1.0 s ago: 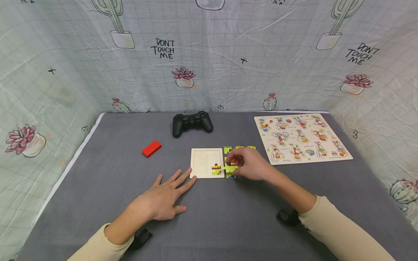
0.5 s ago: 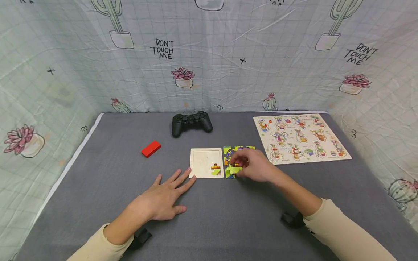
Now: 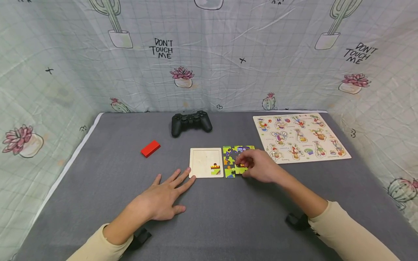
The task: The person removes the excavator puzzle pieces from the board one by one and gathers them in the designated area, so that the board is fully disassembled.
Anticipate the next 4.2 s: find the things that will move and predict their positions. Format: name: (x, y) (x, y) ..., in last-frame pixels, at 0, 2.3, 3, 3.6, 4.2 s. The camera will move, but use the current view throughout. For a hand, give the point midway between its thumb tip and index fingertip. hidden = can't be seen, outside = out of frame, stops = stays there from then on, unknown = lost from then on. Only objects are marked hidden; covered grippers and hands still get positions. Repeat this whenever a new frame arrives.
right hand: (239, 171) (242, 174) (234, 171) (217, 170) (212, 172)

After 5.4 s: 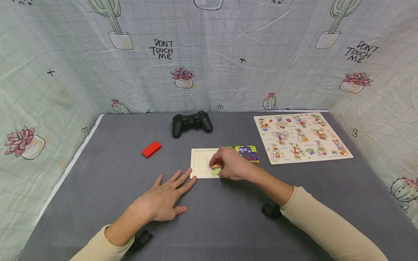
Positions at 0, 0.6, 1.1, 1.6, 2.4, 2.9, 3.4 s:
green puzzle corner piece with red and yellow stripe: (216, 170) (218, 168) (225, 169) (233, 168) (250, 168) (256, 170) (256, 171)
right hand: (215, 172) (216, 171) (223, 171) (232, 170) (249, 170) (254, 172) (255, 173)

